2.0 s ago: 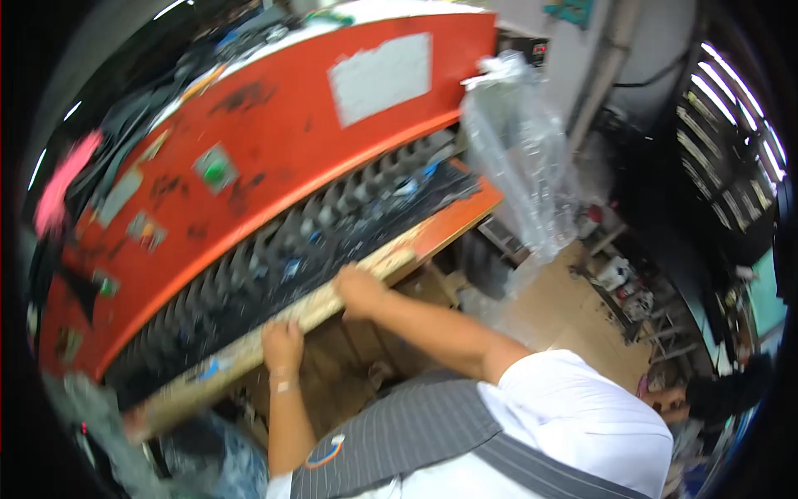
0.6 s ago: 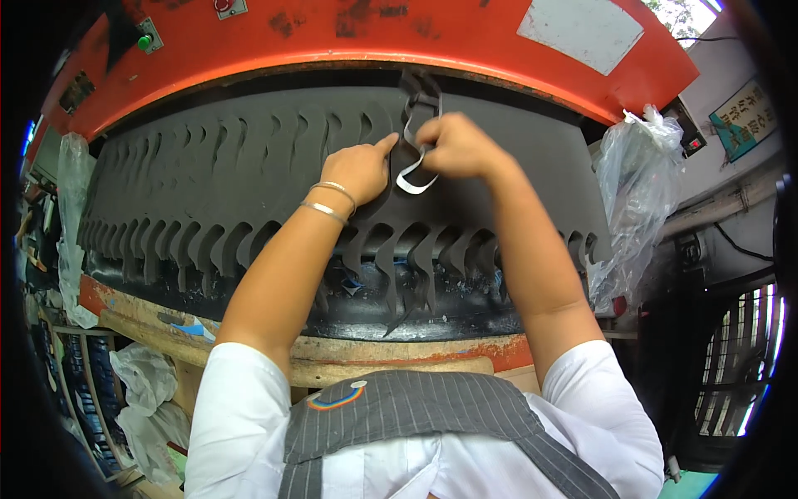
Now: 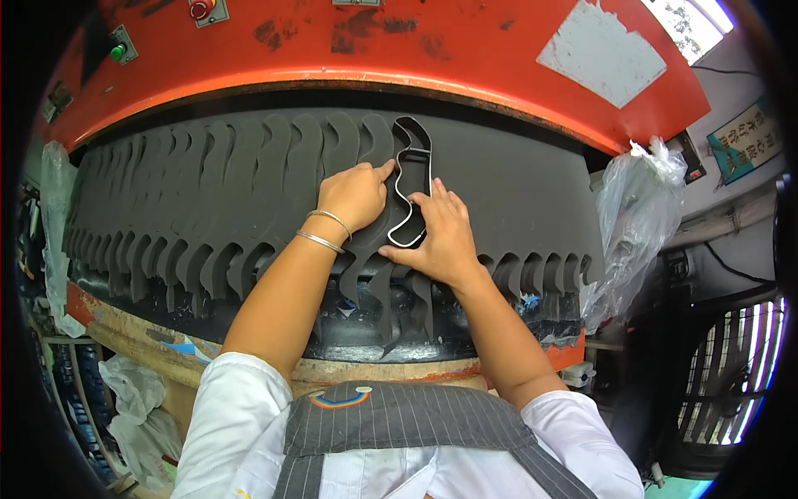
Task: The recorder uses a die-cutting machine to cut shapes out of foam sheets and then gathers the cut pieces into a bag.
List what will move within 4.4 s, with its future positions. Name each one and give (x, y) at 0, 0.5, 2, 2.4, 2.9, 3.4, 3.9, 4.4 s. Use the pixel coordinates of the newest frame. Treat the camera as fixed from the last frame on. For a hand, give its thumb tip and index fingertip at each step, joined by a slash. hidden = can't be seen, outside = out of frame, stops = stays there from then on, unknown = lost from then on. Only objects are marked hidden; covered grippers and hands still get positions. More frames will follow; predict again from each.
curved metal cutting die: (410, 181) (435, 185) hidden hidden (379, 158) (382, 159) (422, 179) (429, 185)
sliding press table with wooden edge: (343, 334) (343, 334) (307, 221) (305, 201) (336, 337) stops
left hand: (378, 184)/(390, 165) (229, 117)/(221, 102) (338, 247)/(325, 242) (328, 213)/(312, 211) (379, 203)/(369, 188) (403, 199)/(366, 184) (388, 186)/(401, 167) (394, 192)/(407, 174)
right hand: (387, 253)/(415, 197) (420, 217)/(456, 154) (389, 268)/(405, 237) (382, 244)/(398, 207) (393, 179)/(391, 164) (396, 191)/(393, 183) (429, 221)/(419, 196) (404, 259)/(435, 203)

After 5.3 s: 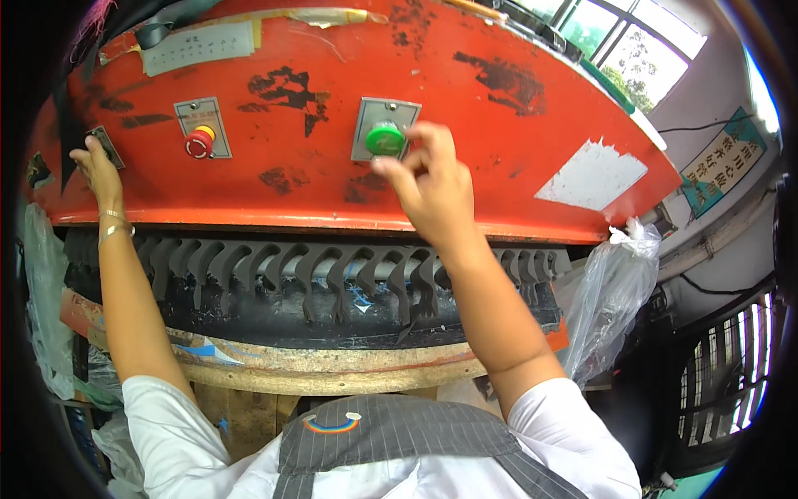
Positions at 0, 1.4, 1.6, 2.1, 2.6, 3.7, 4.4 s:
curved metal cutting die: hidden hidden hidden (394, 213) (426, 186) (435, 225) hidden
sliding press table with wooden edge: (318, 331) (364, 268) (348, 293) (367, 325) (367, 325) (345, 342) (329, 267)
dark gray foam sheet: (312, 264) (312, 264) (312, 264) (312, 264) (312, 264) (328, 237) (331, 237)
left hand: (89, 138)/(73, 152) (309, 280)/(299, 280) (326, 303)/(311, 307) (404, 262)/(394, 250) (408, 268)/(401, 249) (404, 228)/(408, 207) (115, 168)/(105, 142)
right hand: (378, 164)/(411, 138) (359, 310)/(369, 281) (374, 332)/(384, 305) (400, 234)/(399, 221) (430, 206)/(429, 201) (424, 273)/(440, 224) (319, 134)/(337, 133)

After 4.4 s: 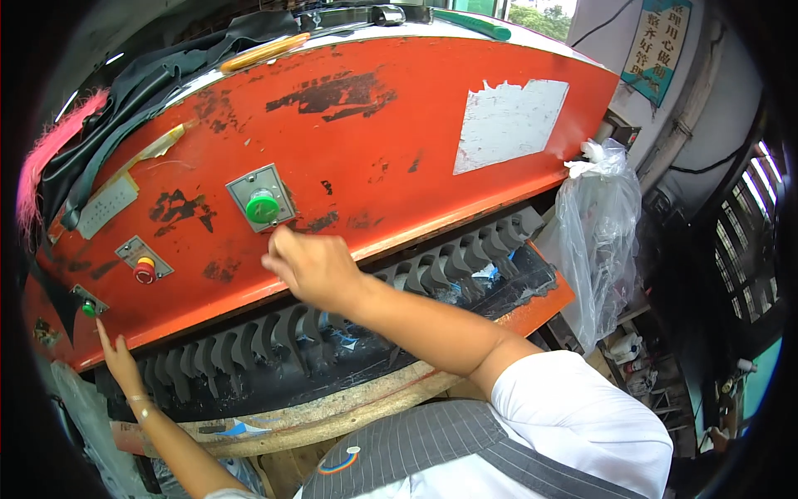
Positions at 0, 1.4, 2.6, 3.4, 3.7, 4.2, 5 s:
curved metal cutting die: hidden hidden (390, 267) (425, 251) (431, 248) (437, 258) hidden
sliding press table with wooden edge: (337, 374) (375, 378) (418, 402) stops
left hand: (118, 336)/(96, 319) (383, 408)/(380, 404) (412, 304)/(400, 294) (403, 263)/(401, 247) (405, 264)/(406, 246) (335, 265)/(320, 245) (189, 383)/(188, 374)
right hand: (268, 261)/(283, 252) (421, 414)/(420, 381) (408, 280)/(397, 269) (446, 277)/(432, 262) (442, 305)/(442, 256) (458, 283)/(467, 228) (312, 361)/(317, 346)

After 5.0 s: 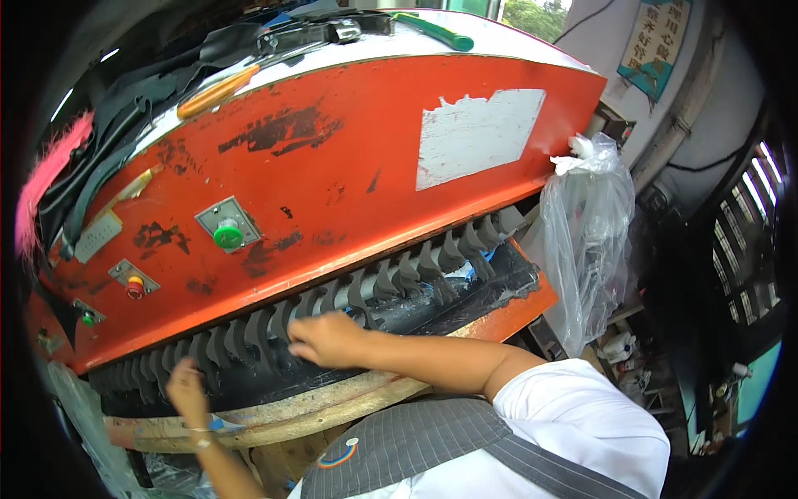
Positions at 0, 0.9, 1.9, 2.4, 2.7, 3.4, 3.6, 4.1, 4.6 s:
curved metal cutting die: hidden hidden (391, 241) (413, 195) (423, 227) (428, 223) (428, 240) (433, 230) (433, 230)
sliding press table with wooden edge: (330, 368) (356, 367) (412, 373) (412, 373) (412, 373) (407, 370) (383, 389) (342, 368) (342, 368)
dark gray foam sheet: (312, 312) (312, 312) (312, 312) (312, 312) (312, 312) (347, 283) (329, 303) stops
left hand: (190, 368)/(189, 360) (382, 381)/(374, 383) (404, 276)/(389, 252) (415, 264)/(409, 260) (396, 245)/(395, 228) (405, 240)/(404, 225) (404, 261)/(394, 231) (102, 326)/(87, 338) (217, 360)/(221, 355)
right hand: (294, 351)/(299, 338) (418, 388)/(416, 359) (398, 253)/(391, 243) (422, 201)/(413, 204) (440, 249)/(425, 244) (439, 280)/(433, 235) (442, 290)/(440, 239) (237, 271)/(241, 236) (315, 358)/(312, 341)

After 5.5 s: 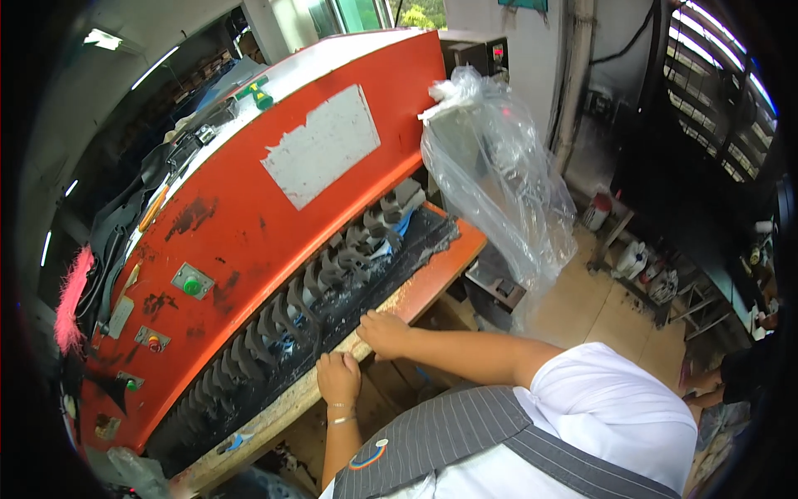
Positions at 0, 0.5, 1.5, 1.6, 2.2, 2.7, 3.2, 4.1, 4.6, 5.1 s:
curved metal cutting die: (338, 234) (338, 234) (328, 191) (338, 198) (343, 214) (343, 230) hidden hidden hidden hidden
sliding press table with wooden edge: (330, 337) (323, 350) (362, 333) (362, 333) (362, 333) (334, 345) (266, 320) (288, 302) (308, 313) (324, 317)
dark gray foam sheet: (289, 309) (289, 309) (289, 309) (289, 309) (289, 309) (292, 301) (283, 288) stops
left hand: (348, 356)/(344, 359) (348, 351)/(339, 363) (352, 249)/(349, 247) (349, 239)/(346, 235) (340, 237)/(344, 227) (341, 243)/(337, 230) (158, 363)/(148, 372) (314, 331)/(310, 327) (319, 332)/(317, 339) (333, 337)/(327, 350)
right hand: (379, 358)/(366, 334) (380, 360)/(369, 339) (347, 207)/(338, 209) (358, 212)/(352, 216) (371, 256)/(360, 223) (369, 260)/(354, 224) (216, 294)/(210, 272) (324, 334)/(323, 324) (348, 344)/(335, 323) (360, 350)/(347, 331)

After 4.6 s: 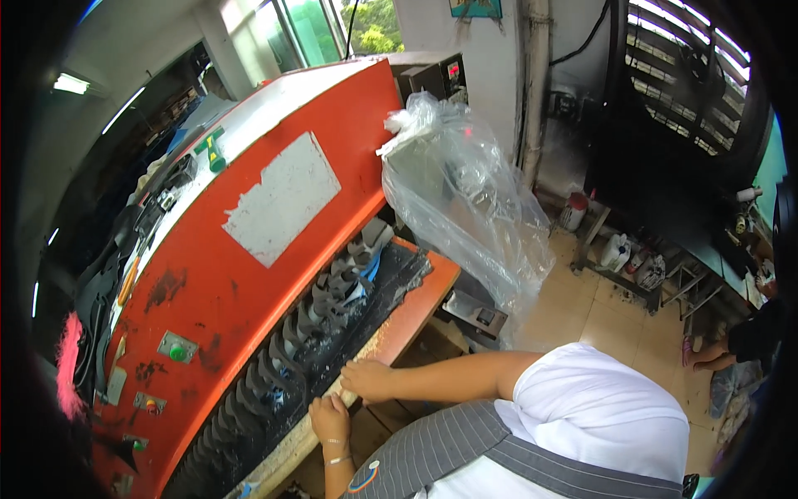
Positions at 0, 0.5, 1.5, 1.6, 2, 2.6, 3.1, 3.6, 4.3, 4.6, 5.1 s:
curved metal cutting die: hidden hidden (348, 270) (346, 245) (366, 266) (365, 266) (341, 254) stops
sliding press table with wooden edge: (324, 387) (342, 387) (385, 368) (385, 368) (385, 368) (363, 403) (292, 396) (292, 396) (319, 369) (324, 383) (326, 383)
dark gray foam sheet: (281, 356) (281, 356) (281, 356) (281, 356) (281, 356) (304, 364) (283, 346) stops
left hand: (334, 396)/(333, 403) (350, 399)/(345, 411) (386, 297)/(364, 288) (383, 292)/(364, 289) (358, 283)/(351, 270) (345, 302)/(330, 282) (157, 446)/(150, 456) (221, 423)/(221, 418) (339, 394)/(337, 392) (338, 392)/(335, 396) (350, 390)/(346, 402)
right hand: (366, 403)/(350, 385) (380, 407)/(363, 389) (355, 262)/(348, 265) (360, 246)/(353, 250) (395, 296)/(372, 258) (388, 298)/(366, 261) (223, 382)/(207, 355) (256, 385)/(250, 372) (362, 403)/(343, 384) (365, 395)/(349, 378) (379, 399)/(362, 384)

